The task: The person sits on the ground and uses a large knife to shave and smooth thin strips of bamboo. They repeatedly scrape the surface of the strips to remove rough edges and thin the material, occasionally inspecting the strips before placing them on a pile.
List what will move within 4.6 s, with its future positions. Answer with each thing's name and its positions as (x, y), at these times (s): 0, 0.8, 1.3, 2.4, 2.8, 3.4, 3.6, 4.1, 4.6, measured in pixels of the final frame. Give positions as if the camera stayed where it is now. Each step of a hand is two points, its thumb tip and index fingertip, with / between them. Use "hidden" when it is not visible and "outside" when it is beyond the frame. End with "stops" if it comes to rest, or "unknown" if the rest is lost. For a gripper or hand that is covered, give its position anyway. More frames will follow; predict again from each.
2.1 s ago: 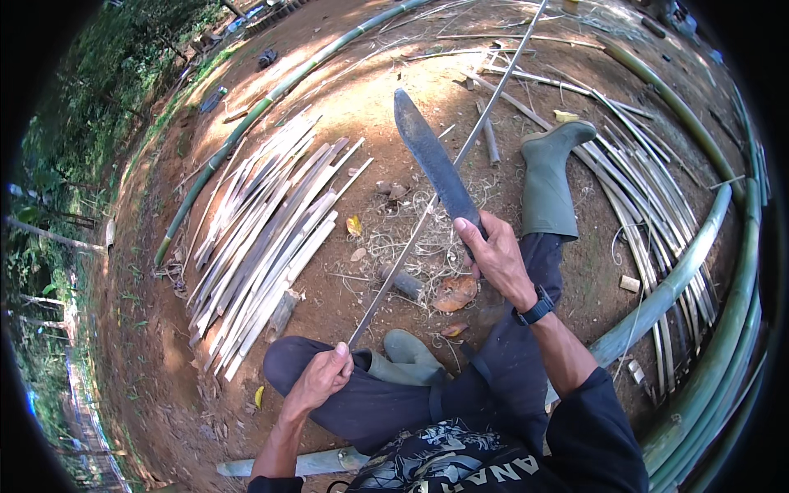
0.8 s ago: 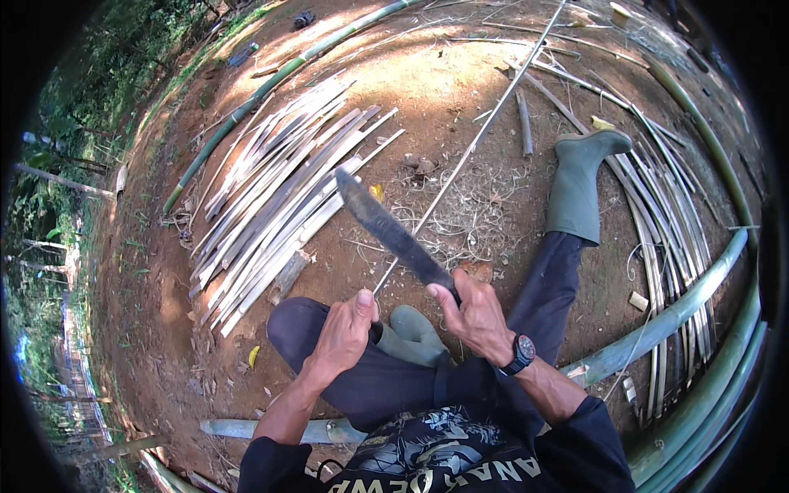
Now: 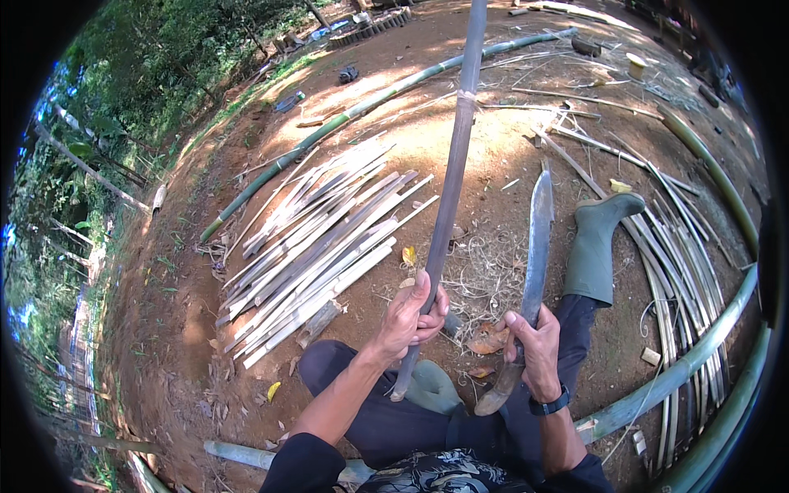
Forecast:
large knife with wooden handle: (534, 283) (490, 323) (497, 318) (515, 322) (514, 315) (440, 266) (385, 272) (414, 275) (407, 276)
long thin bamboo strip: (457, 160) (316, 140) (311, 156) (319, 201) (331, 208) (324, 239) (332, 250) (330, 264) (334, 264)
left hand: (415, 271)/(442, 312) (396, 255)/(442, 269) (420, 280)/(453, 277) (230, 153)/(277, 149) (330, 212)/(358, 208) (260, 242)/(311, 233) (265, 256)/(316, 256) (254, 264)/(298, 270) (251, 264)/(296, 269)
right hand: (509, 313)/(514, 315) (467, 357)/(477, 351) (477, 339)/(483, 340) (500, 334)/(505, 333) (512, 321)/(507, 324) (444, 306)/(445, 297) (420, 312)/(423, 300) (437, 315)/(441, 315) (433, 306)/(434, 303)

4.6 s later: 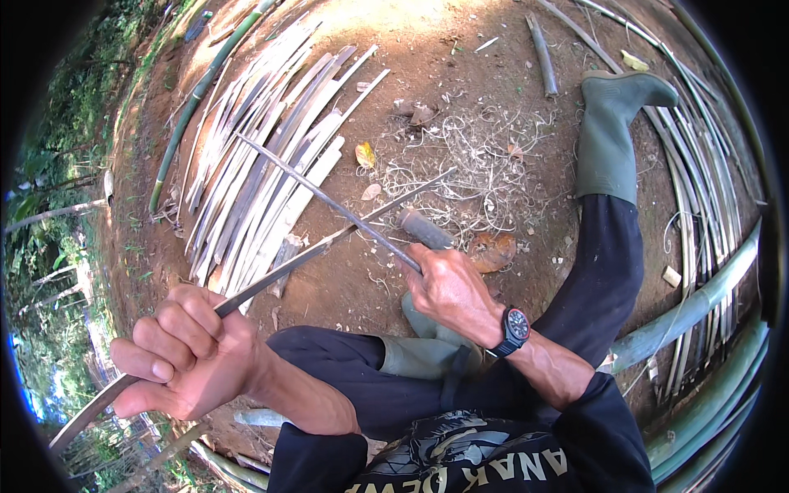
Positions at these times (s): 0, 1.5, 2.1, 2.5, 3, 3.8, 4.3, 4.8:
large knife with wooden handle: (357, 222) (434, 187) (478, 189) (483, 191) (301, 242) (399, 206) (376, 206) (417, 195)
long thin bamboo strip: (216, 313) (221, 280) (219, 269) (186, 270) (182, 337) (202, 301) (207, 284) (206, 278)
left hand: (120, 421)/(166, 373) (100, 378)/(143, 342) (103, 361)/(136, 319) (98, 356)/(117, 298) (119, 400)/(149, 369) (109, 374)/(140, 345) (103, 359)/(138, 333) (102, 348)/(135, 322)
right hand: (407, 263)/(407, 251) (458, 219)/(463, 222) (487, 214)/(497, 223) (481, 229)/(487, 244) (379, 290)/(390, 286) (423, 246)/(427, 245) (410, 240)/(417, 241) (438, 226)/(444, 231)

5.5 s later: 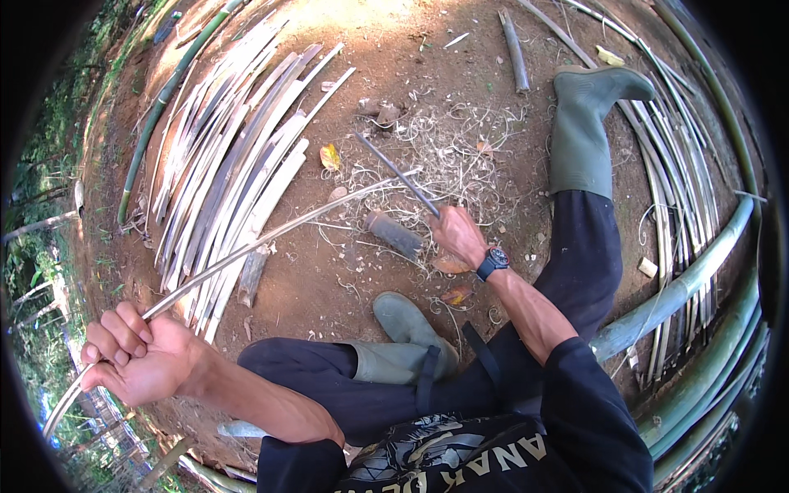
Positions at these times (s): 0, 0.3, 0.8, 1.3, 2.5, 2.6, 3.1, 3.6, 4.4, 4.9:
large knife with wooden handle: (413, 189) (426, 183) (453, 185) (275, 234) (380, 194) (383, 189) (392, 190) (410, 187) (423, 192) (428, 192)
long thin bamboo strip: (173, 297) (172, 295) (163, 291) (160, 334) (180, 307) (180, 300) (181, 302) (179, 300) (177, 297) (132, 322)
left hand: (78, 383)/(100, 351) (76, 377)/(99, 347) (82, 359)/(89, 325) (85, 394)/(91, 354) (81, 380)/(115, 358) (81, 373)/(115, 352) (82, 371)/(114, 355) (79, 364)/(114, 350) (80, 359)/(117, 345) (84, 393)/(99, 325)
right hand: (432, 217)/(440, 221) (445, 215)/(457, 221) (461, 212)/(469, 221) (337, 274)/(348, 271) (400, 229)/(401, 227) (403, 229)/(407, 230) (421, 227)/(425, 229) (430, 218)/(434, 222) (445, 218)/(452, 222) (440, 224)/(455, 236)

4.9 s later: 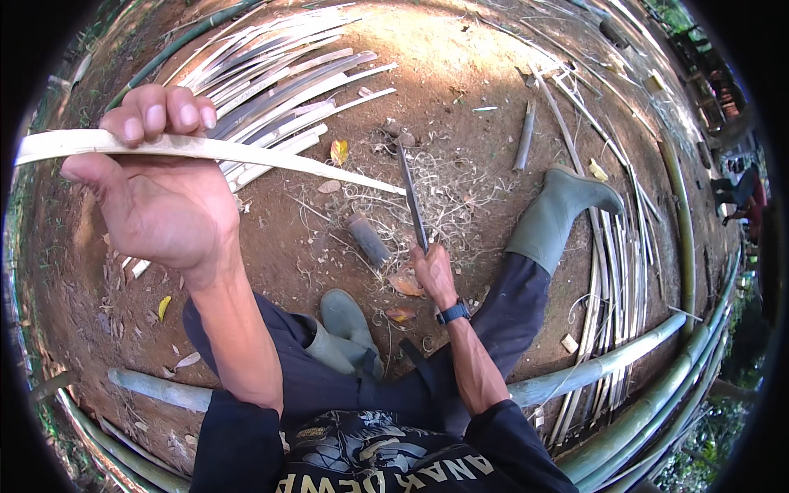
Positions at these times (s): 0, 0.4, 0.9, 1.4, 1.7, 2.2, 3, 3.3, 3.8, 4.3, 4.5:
large knife with wooden handle: (415, 216) (343, 197) (376, 201) (367, 199) (388, 197) (382, 199) (430, 218) (429, 220) (347, 200) (369, 201) (395, 207)
long thin bamboo strip: (197, 148) (207, 166) (203, 162) (212, 165) (210, 160) (212, 164) (220, 160) (223, 162) (245, 178) (241, 179) (232, 177)
left hand: (60, 187)/(142, 127) (60, 214)/(144, 164) (58, 201)/(139, 160) (56, 209)/(138, 167) (58, 189)/(133, 162) (86, 160)/(126, 170) (49, 192)/(121, 161) (45, 196)/(126, 163) (32, 234)/(129, 197) (38, 219)/(130, 197) (34, 224)/(123, 199)
right hand: (415, 245)/(421, 261) (366, 239)/(377, 246) (383, 233)/(393, 243) (381, 235)/(387, 243) (395, 224)/(400, 234) (399, 229)/(403, 240) (425, 243)/(426, 247) (428, 249)/(430, 254) (373, 244)/(374, 246) (391, 243)/(387, 246) (396, 240)/(396, 246)

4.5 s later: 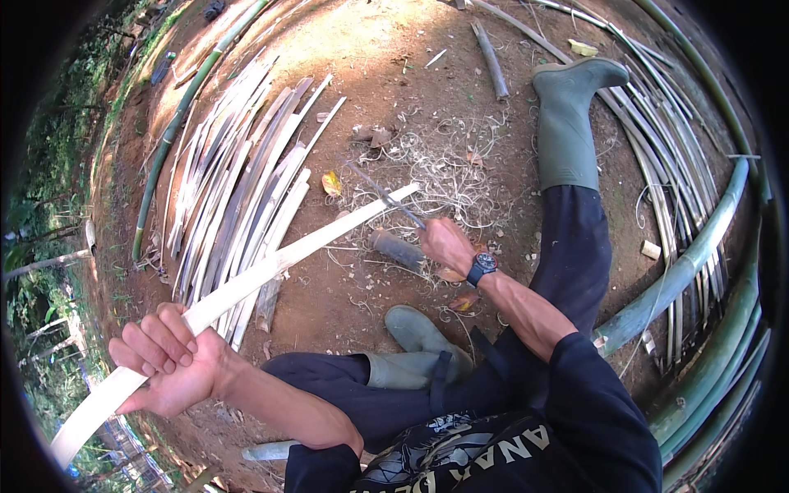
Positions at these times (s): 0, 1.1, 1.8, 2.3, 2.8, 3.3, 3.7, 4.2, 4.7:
large knife with wooden handle: (402, 208) (454, 203) (450, 199) (467, 207) (490, 246) (470, 258) stops
long thin bamboo strip: (207, 311) (189, 300) (157, 316) (162, 288) (176, 308) (275, 183) (290, 214) (282, 225) (308, 228)
left hand: (109, 414)/(149, 370) (104, 379)/(131, 337) (108, 361)/(131, 315) (126, 311)/(123, 279) (147, 355)/(138, 331) (166, 320)/(164, 316) (169, 303)/(166, 300) (155, 310)/(156, 287) (161, 303)/(165, 290)
right hand: (423, 236)/(428, 241) (469, 225)/(474, 226) (463, 218)/(479, 220) (477, 222)/(484, 233) (485, 245)/(478, 254) (508, 202)/(498, 195) (623, 79)/(598, 56) (662, 103)/(640, 78) (675, 112)/(659, 84)

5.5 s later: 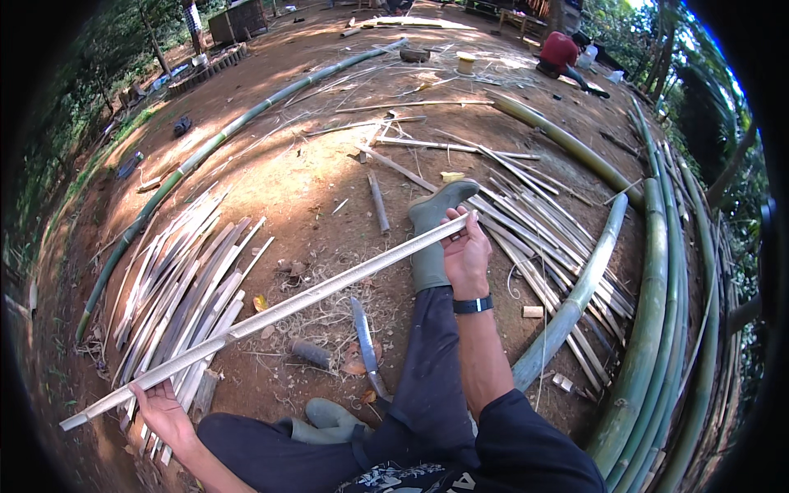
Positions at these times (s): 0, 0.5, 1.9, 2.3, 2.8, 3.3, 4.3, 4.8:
long thin bamboo strip: (286, 308) (317, 299) (308, 275) (295, 293) (312, 296) (333, 290) (385, 285) (378, 271)
left hand: (129, 385)/(140, 370) (174, 365)/(181, 355) (241, 331)/(254, 327) (265, 303)/(275, 299) (314, 300)/(324, 306) (341, 304)/(351, 315) (245, 304)/(244, 314) (290, 315)/(270, 308)
right hand: (477, 213)/(461, 208) (494, 225)/(475, 218) (445, 255)/(436, 256) (434, 261)/(424, 264) (425, 269)/(414, 272) (426, 275)/(416, 275) (439, 274)/(428, 276) (454, 238)/(440, 245)

